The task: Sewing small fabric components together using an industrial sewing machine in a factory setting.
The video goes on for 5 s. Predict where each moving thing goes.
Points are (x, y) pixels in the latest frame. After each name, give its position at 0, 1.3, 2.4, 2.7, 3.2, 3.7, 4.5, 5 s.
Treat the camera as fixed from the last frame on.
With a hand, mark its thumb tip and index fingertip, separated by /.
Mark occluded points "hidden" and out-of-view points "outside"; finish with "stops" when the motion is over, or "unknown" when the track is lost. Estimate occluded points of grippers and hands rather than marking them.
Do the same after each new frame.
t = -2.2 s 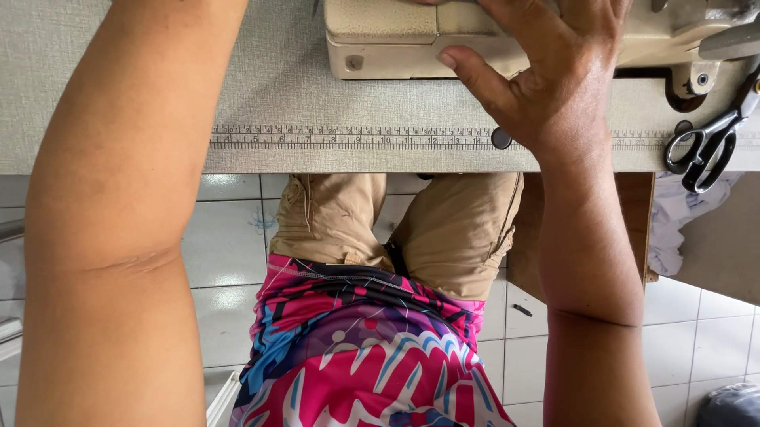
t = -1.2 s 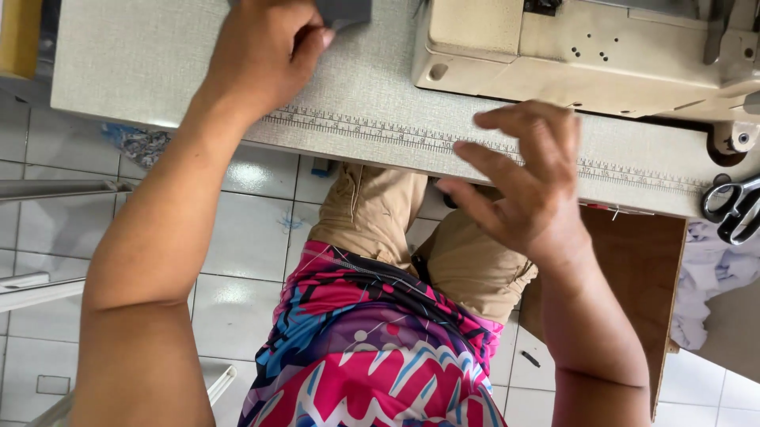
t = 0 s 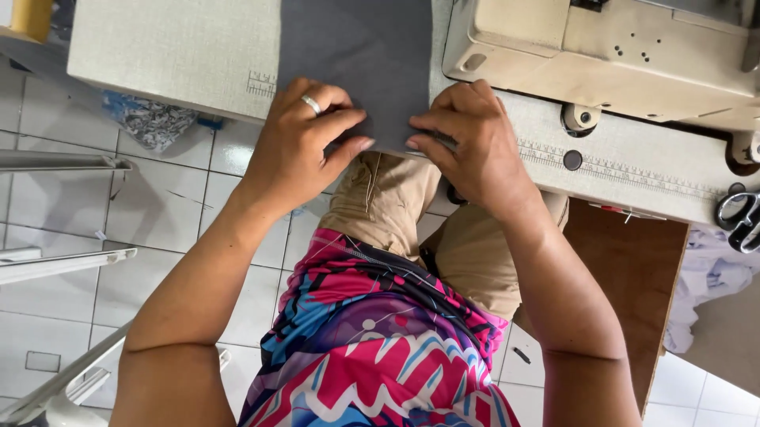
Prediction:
gray fabric piece: (356, 69) (506, 2) (486, 19) (485, 16) (500, 3) (534, 46) (586, 83) (561, 99)
left hand: (371, 138)/(362, 113) (490, 29)/(467, 55) (571, 75)/(587, 74) (575, 71)/(587, 70) (569, 62)/(580, 68) (486, 70)/(541, 51) (584, 114)/(579, 95) (570, 71)/(601, 49)
right hand: (406, 141)/(412, 118) outside/(572, 22) (658, 49)/(620, 7) (651, 54)/(619, 2) (654, 51)/outside (572, 71)/(552, 35) (548, 172)/(550, 165) (560, 162)/(556, 170)

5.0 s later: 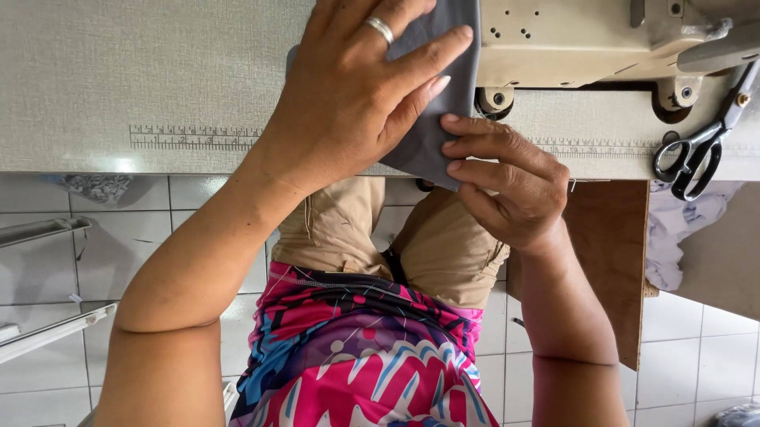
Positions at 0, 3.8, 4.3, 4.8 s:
gray fabric piece: (439, 95) hidden outside outside
right hand: (460, 159)/(454, 170) (417, 182)/(438, 143) (410, 201)/(428, 169) (313, 220)/(315, 175)

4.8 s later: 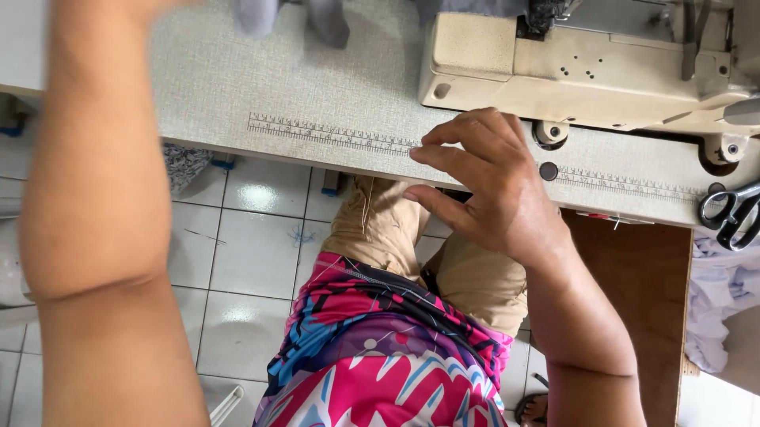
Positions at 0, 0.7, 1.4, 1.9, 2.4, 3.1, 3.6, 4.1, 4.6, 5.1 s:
gray fabric piece: (291, 14) (350, 101) (352, 96) (389, 153) (406, 51) (444, 67) (441, 65) (441, 60) (489, 50) (489, 77)
left hand: (375, 23)/(382, 8) (340, 186)/(347, 128) (376, 157)/(368, 145) (395, 104)/(388, 106) (475, 76)/(457, 91) (541, 96)/(541, 100) (535, 94)/(546, 89) (531, 87)/(546, 83) (506, 81)/(531, 75) (460, 125)/(502, 93)
right hand: (406, 190)/(415, 154) (407, 157)/(407, 136) (416, 145)/(419, 141) (449, 113)/(461, 110) (534, 37)/(521, 58) (598, 68)/(563, 41) (600, 66)/(561, 35) (591, 61)/(565, 20) (559, 106)/(527, 76) (509, 115)/(498, 112)

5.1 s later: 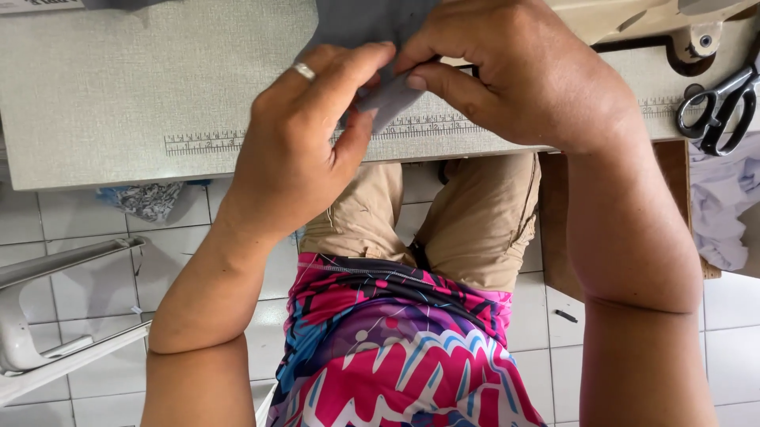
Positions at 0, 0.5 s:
left hand: (359, 100)/(384, 53) (395, 85)/(411, 71)
right hand: (409, 75)/(399, 74) (422, 82)/(420, 64)

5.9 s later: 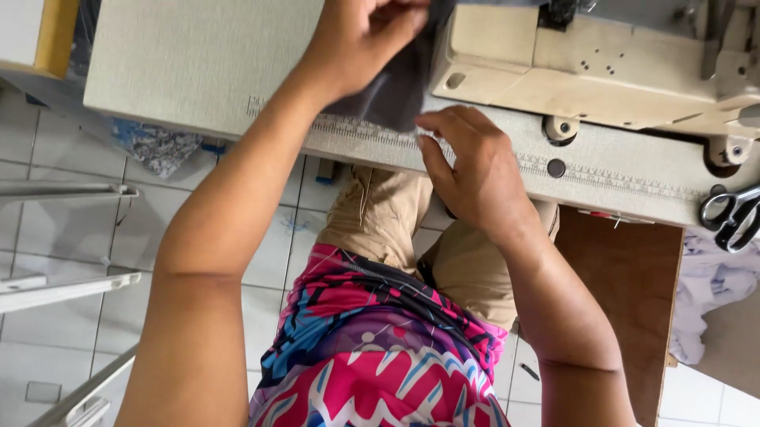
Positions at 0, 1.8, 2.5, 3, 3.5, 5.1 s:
gray fabric piece: (394, 85) (494, 23) (461, 36) (458, 35) (465, 29) (542, 84)
left hand: (418, 21)/(426, 19) (489, 33)/(448, 30) (558, 80)/(563, 76) (552, 71)/(564, 71) (556, 58)/(558, 70) (581, 88)/(581, 84)
right hand: (424, 138)/(418, 124) (545, 9)/(541, 38) (616, 46)/(586, 21) (616, 39)/(591, 10) (617, 48)/(604, 14) (597, 74)/(561, 83)

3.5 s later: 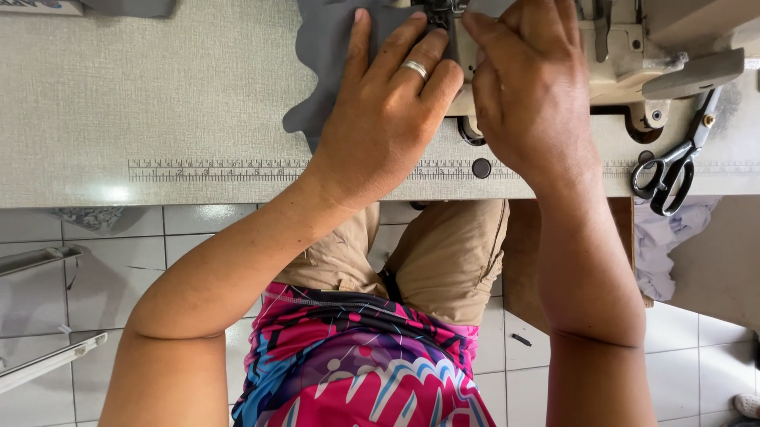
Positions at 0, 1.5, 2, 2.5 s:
gray fabric piece: (332, 53) (407, 116) (417, 129) (425, 138)
left hand: (436, 70)/(441, 83) (436, 124)/(439, 117) unknown
right hand: (496, 49)/(474, 14) (467, 92)/(438, 102) unknown

